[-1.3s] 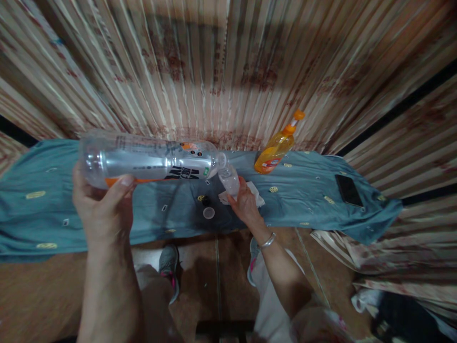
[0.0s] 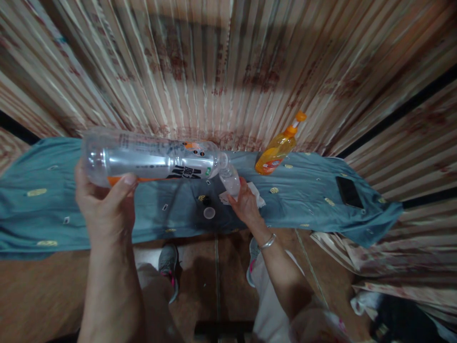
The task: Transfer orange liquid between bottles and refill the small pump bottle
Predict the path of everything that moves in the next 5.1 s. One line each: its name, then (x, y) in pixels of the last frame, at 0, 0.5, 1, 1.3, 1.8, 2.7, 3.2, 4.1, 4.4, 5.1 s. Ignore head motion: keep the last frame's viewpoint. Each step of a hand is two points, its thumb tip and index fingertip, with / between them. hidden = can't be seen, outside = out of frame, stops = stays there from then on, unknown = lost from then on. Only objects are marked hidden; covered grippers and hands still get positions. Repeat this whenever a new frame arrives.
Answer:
large clear bottle with silver and orange label: (151, 159) (151, 159) (149, 158) (149, 158) (148, 157) (149, 154) (149, 153) stops
left hand: (144, 177)/(112, 156) (144, 177)/(112, 155) (142, 176)/(110, 154) (143, 175)/(109, 155) (141, 174)/(114, 157) (142, 172)/(116, 153) (146, 170)/(106, 142) (144, 167)/(100, 135) (146, 167)/(99, 133) (145, 167)/(94, 133)

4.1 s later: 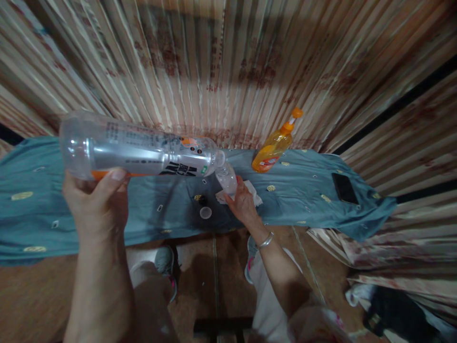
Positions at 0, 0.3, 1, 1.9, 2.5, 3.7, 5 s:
large clear bottle with silver and orange label: (139, 151) (138, 151) (137, 150) (136, 150) (135, 148) (134, 146) (144, 142)
left hand: (132, 169)/(83, 135) (134, 169)/(81, 133) (134, 169)/(76, 132) (132, 175)/(59, 127) (130, 175)/(91, 148) (129, 173)/(74, 134) (137, 170)/(98, 144)

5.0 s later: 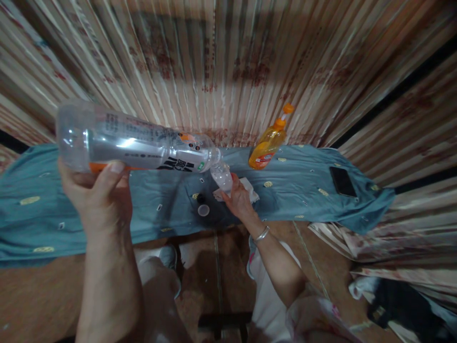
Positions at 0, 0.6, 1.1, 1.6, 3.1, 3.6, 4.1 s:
large clear bottle with silver and orange label: (137, 144) (138, 140) (138, 139) (142, 134) hidden (158, 159) (177, 179)
left hand: (131, 170)/(94, 148) (126, 170)/(88, 143) (126, 169)/(82, 135) (127, 166)/(82, 127) unknown

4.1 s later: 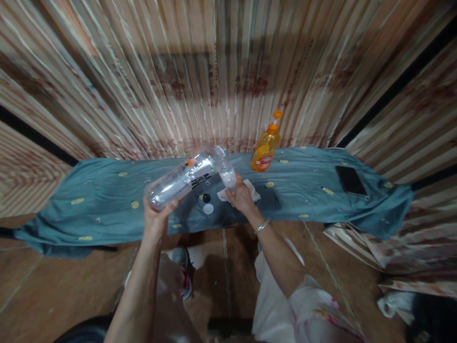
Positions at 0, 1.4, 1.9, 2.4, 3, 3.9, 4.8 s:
large clear bottle with silver and orange label: (184, 178) (183, 177) hidden hidden (166, 186) stops
small clear bottle with pink label: (228, 174) (234, 175) (237, 174) (239, 173) (242, 170) (225, 172) (222, 179)
left hand: (182, 201)/(167, 181) (189, 198)/(174, 193) unknown
right hand: (227, 190)/(233, 173) (231, 189)/(237, 174) (231, 189)/(240, 176) (232, 188)/(241, 177) (233, 185)/(243, 175) (216, 189)/(227, 173) (246, 191)/(245, 190)

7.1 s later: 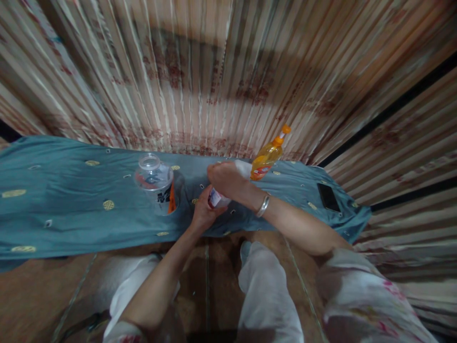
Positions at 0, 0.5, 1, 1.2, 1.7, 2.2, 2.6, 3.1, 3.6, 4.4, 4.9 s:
small clear bottle with pink label: (220, 195) (228, 188) (223, 183) (222, 182) (221, 181) (221, 181) (214, 179) (206, 179) (203, 181) (206, 185) (213, 188)
white tissue: (243, 170) (219, 172) (229, 202) (224, 212) (228, 220) (237, 210) (241, 189) (231, 195) (237, 199) stops
black pump cap: hidden hidden hidden hidden hidden hidden hidden hidden hidden (227, 172) (222, 160)
left hand: (227, 207)/(217, 189) (228, 209)/(216, 186) (227, 204)/(211, 181) (228, 203)/(211, 181) (227, 202)/(211, 181) (228, 202)/(212, 181) (222, 199)/(206, 180) (213, 201)/(196, 181) (211, 201)/(193, 182) (212, 204)/(196, 185) (217, 208)/(203, 187)
right hand: (214, 174)/(211, 178) (216, 174)/(219, 176) (217, 171)/(214, 184) (217, 181)/(215, 190) (224, 201)/(226, 204) (240, 196)/(238, 193) (239, 190)/(239, 180) (230, 201)/(231, 188) (204, 204)/(199, 200) (229, 171)/(229, 168) (222, 160)/(222, 156)

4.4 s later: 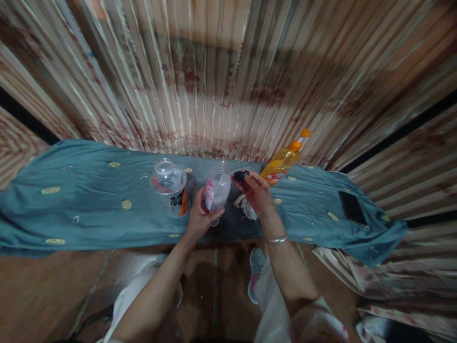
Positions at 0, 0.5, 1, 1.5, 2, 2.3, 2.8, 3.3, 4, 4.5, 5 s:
small clear bottle with pink label: (218, 189) (225, 192) (227, 192) (229, 195) (230, 194) (230, 193) (234, 196) (235, 197) (238, 198) (239, 199) (242, 199)
black pump cap: (241, 177) (236, 165) (240, 169) (246, 173) (242, 167) (240, 165) (247, 171) (248, 172) (251, 173) (253, 173) (256, 174)
left hand: (223, 209)/(208, 188) (228, 213)/(214, 190) (229, 214)/(215, 190) (230, 215)/(218, 191) (233, 217)/(221, 192) (235, 218)/(223, 192) (238, 219)/(225, 194) (238, 219)/(224, 195) (242, 221)/(229, 195) (243, 222)/(230, 196) (245, 223)/(233, 197)
right hand: (243, 176)/(242, 173) (236, 165)/(236, 160) (241, 182)/(230, 169) (248, 182)/(238, 177) (237, 181)/(235, 169) (236, 173)/(234, 166) (244, 180)/(241, 171) (245, 179)/(244, 172) (247, 179)/(247, 173) (248, 178)/(248, 173) (250, 182)/(255, 173)

